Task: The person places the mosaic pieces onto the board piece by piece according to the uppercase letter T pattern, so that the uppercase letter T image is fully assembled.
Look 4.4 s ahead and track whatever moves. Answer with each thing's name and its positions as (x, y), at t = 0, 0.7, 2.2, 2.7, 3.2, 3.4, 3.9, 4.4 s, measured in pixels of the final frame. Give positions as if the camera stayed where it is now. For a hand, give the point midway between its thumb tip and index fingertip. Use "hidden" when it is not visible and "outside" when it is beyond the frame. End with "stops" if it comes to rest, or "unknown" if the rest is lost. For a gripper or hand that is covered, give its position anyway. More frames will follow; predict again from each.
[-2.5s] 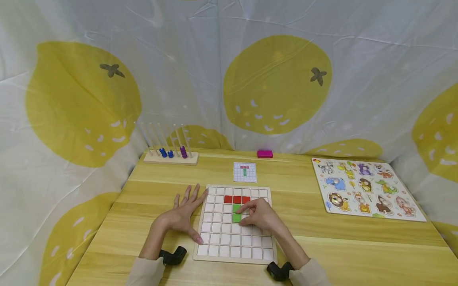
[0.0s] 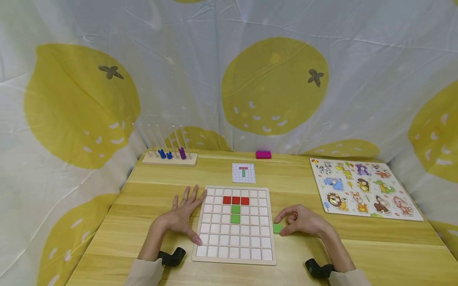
green square mosaic tile: (278, 228) (278, 227) (236, 228) stops
right hand: (275, 230) (277, 228) (234, 231) stops

